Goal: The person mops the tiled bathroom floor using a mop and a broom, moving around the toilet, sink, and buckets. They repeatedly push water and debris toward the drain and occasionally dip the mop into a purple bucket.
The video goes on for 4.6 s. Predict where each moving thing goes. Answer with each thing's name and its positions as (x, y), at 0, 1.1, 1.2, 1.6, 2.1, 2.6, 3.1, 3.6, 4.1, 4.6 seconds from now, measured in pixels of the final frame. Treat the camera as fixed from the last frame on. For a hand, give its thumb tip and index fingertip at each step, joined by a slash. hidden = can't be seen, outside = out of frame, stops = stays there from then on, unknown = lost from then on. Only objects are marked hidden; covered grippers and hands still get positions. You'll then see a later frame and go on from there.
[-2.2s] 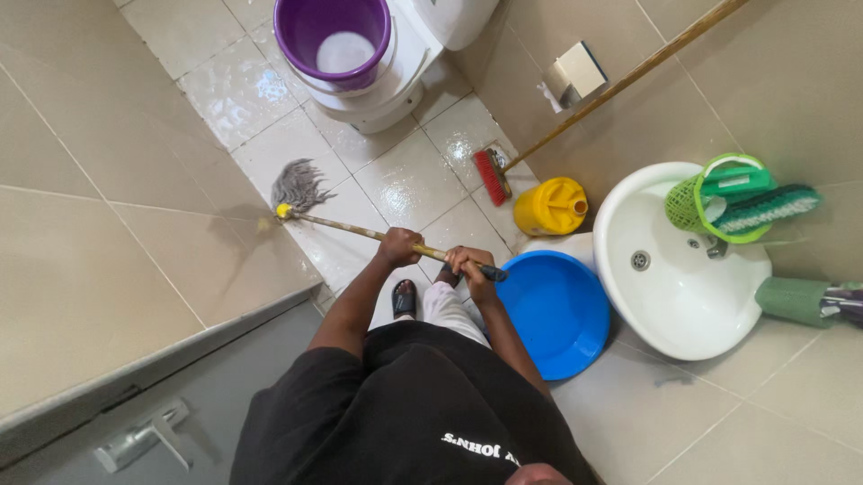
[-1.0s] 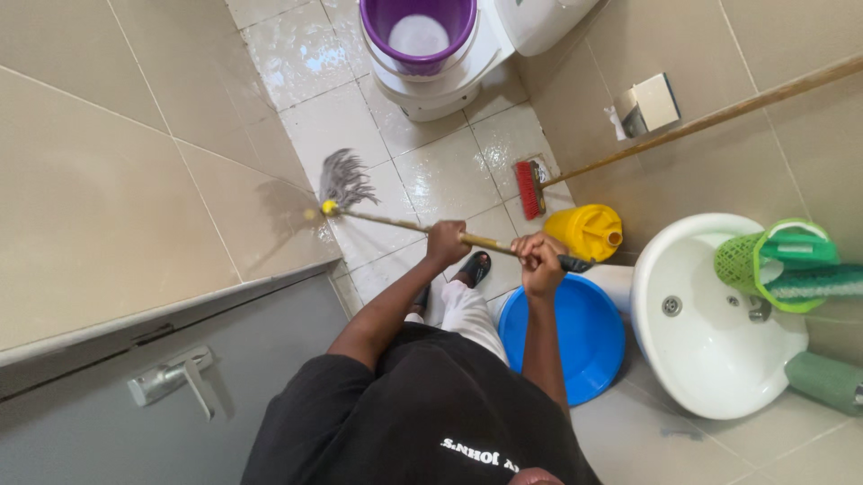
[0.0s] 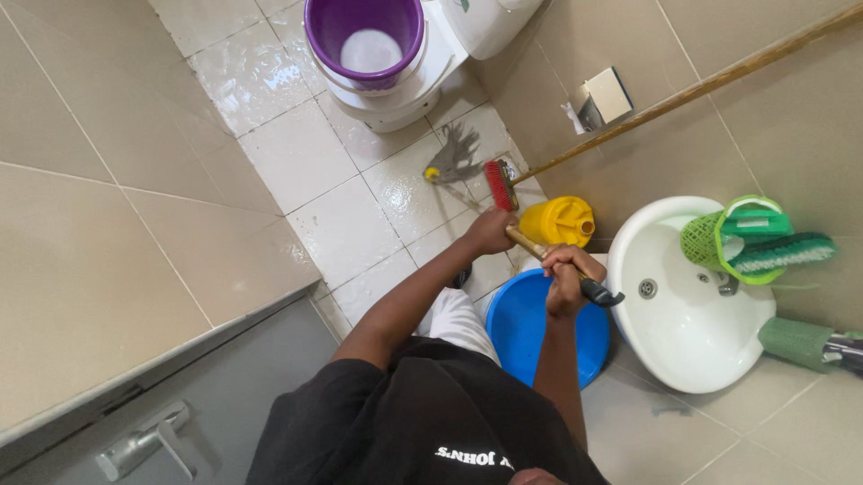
grey string mop with yellow handle: (483, 212) (217, 208) (215, 204) (213, 223) stops
red broom with wooden handle: (647, 115) (647, 115) (647, 115) (647, 115) (704, 93) (548, 176) (498, 194) (481, 193) (469, 217) (474, 188)
left hand: (516, 238)/(511, 234) (220, 186)/(227, 191) (227, 188)/(232, 193) (327, 200)/(338, 206) (503, 184)/(499, 175) (562, 208)/(559, 200) (514, 209)/(504, 209) (497, 201)/(488, 202) (486, 216)/(479, 215) (491, 202)/(481, 201)
right hand: (560, 264)/(548, 263) (490, 204)/(480, 200) (531, 187)/(526, 181) (742, 82)/(749, 109) (747, 60)/(745, 77) (597, 232)/(593, 241) (510, 244)/(516, 260) (469, 236)/(482, 251) (459, 265)/(469, 281) (460, 229)/(472, 245)

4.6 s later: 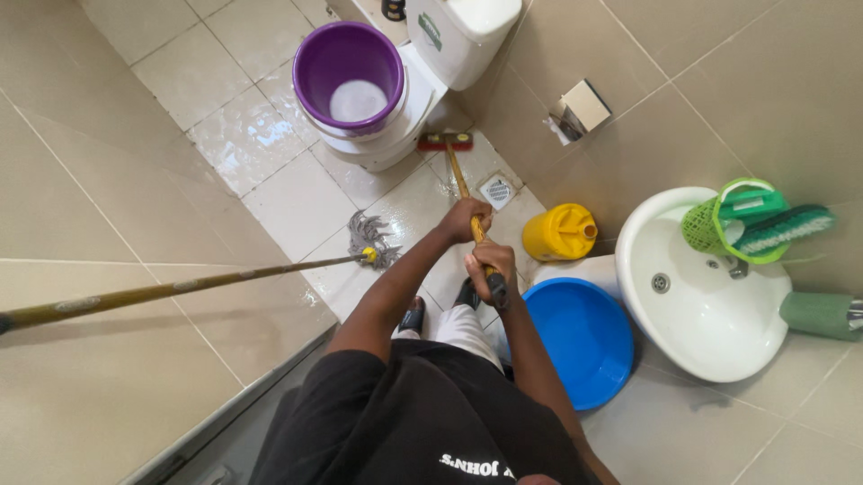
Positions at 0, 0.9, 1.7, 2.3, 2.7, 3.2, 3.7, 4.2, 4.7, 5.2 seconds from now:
red broom with wooden handle: (472, 214) (361, 235) (271, 149) (398, 208) (467, 203) (479, 221) (513, 239) (520, 227) (536, 243) (539, 269)
left hand: (490, 223)/(480, 224) (408, 236)/(399, 244) (313, 156)/(300, 161) (434, 212)/(421, 219) (494, 213)/(479, 215) (492, 235)/(478, 233) (517, 249)/(503, 243) (521, 242)/(510, 237) (538, 253)/(527, 247) (543, 283)/(533, 276)
right hand: (466, 256)/(480, 268) (419, 311)/(438, 305) (306, 168)/(316, 172) (444, 232)/(458, 242) (524, 240)/(524, 253) (496, 280)/(495, 286) (545, 289)/(544, 294) (523, 279)/(531, 290) (543, 293)/(554, 307) (543, 322)/(556, 340)

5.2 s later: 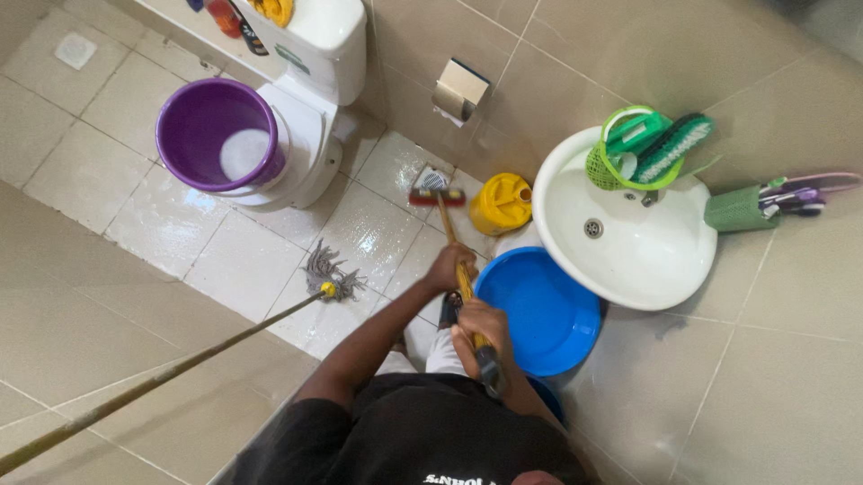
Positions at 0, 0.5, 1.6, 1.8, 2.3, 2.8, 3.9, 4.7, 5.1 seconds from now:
grey string mop with yellow handle: (202, 357) (202, 357) (202, 357) (202, 357) (202, 357) (202, 357) (202, 357) (186, 367) (192, 322)
red broom with wooden handle: (458, 264) (462, 280) (423, 307) (406, 279) (414, 237) (379, 191) (253, 238) (451, 36) (480, 38)
left hand: (473, 272)/(461, 269) (475, 283)/(461, 280) (438, 309)/(426, 310) (418, 284)/(407, 285) (425, 245)/(414, 246) (389, 196)/(378, 196) (252, 227)/(247, 239) (149, 358)/(156, 370) (213, 294)/(227, 293)
right hand: (450, 330)/(467, 344) (462, 352)/(477, 358) (434, 405)/(454, 405) (397, 376)/(417, 375) (378, 318)/(396, 317) (355, 244)/(373, 242) (174, 286)/(204, 277) outside outside

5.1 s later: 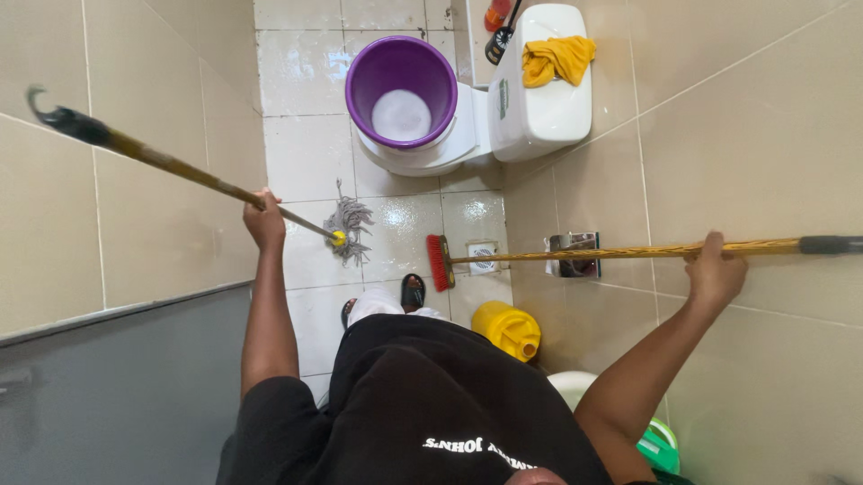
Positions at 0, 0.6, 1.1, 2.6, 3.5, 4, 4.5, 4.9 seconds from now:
grey string mop with yellow handle: (229, 190) (385, 229) (366, 183) (366, 91) outside outside outside outside
red broom with wooden handle: (620, 253) (515, 228) stops
left hand: (266, 193)/(274, 201) (380, 235)/(375, 241) (360, 161)/(349, 177) (348, 37)/(339, 34) outside outside outside outside
right hand: (716, 233)/(704, 246) (425, 253)/(404, 178) (458, 273)/(423, 245) outside outside outside outside outside

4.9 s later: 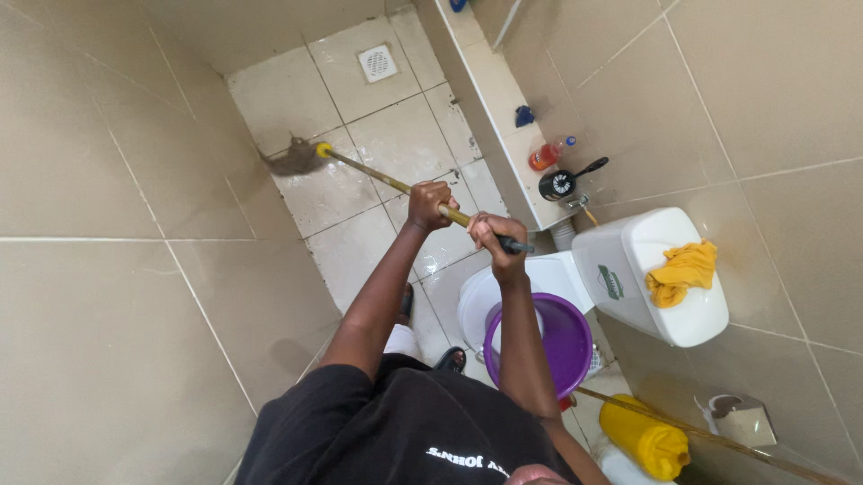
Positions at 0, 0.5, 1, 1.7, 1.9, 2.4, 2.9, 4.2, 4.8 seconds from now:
grey string mop with yellow handle: (405, 189) (498, 216) (441, 265) (506, 257) (540, 254) (566, 206) (533, 168) (281, 123) (366, 79)
left hand: (454, 204)/(443, 211) (529, 236)/(519, 236) (481, 272)/(476, 272) (532, 273)/(515, 272) (557, 292)/(549, 286) (554, 257)/(550, 245) (492, 214)/(498, 194) (243, 124)/(256, 127) (325, 97)/(331, 100)
right hand: (482, 227)/(486, 250) (563, 259)/(546, 278) (564, 280)/(552, 303) (549, 310)/(534, 328) (597, 305)/(574, 323) (660, 231)/(631, 257) (532, 151)/(522, 188) (141, 5)/outside outside

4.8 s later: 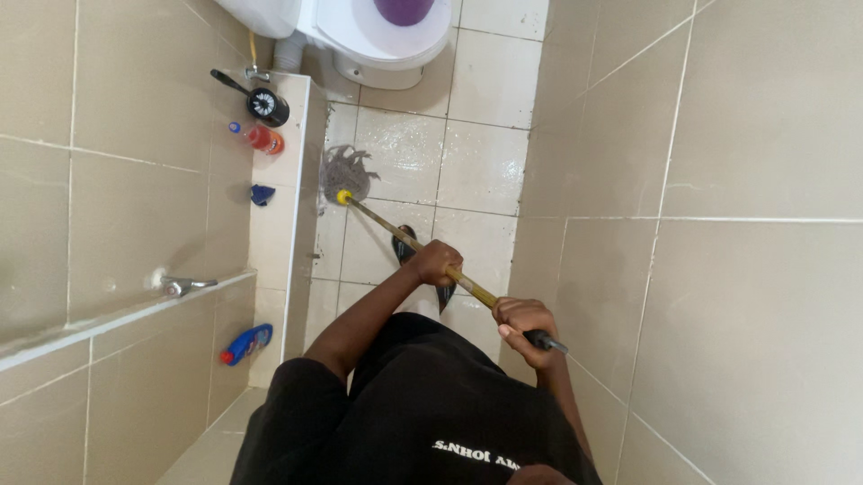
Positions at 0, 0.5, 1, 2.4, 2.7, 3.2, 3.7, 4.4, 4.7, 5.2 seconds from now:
grey string mop with yellow handle: (425, 252) (506, 215) (505, 213) (509, 80) (547, 75) outside outside outside outside outside
left hand: (455, 276)/(451, 271) (525, 245)/(514, 241) (523, 240)/(519, 235) (520, 125)/(512, 114) (546, 134)/(554, 131) (559, 50)/(561, 35) (544, 66)/(542, 62) outside outside outside
right hand: (504, 327)/(529, 342) (526, 317)/(537, 338) (601, 291)/(595, 313) (499, 151)/(511, 168) (594, 107)/(590, 137) (553, 15)/(547, 41) (594, 18)/(586, 47) outside outside outside

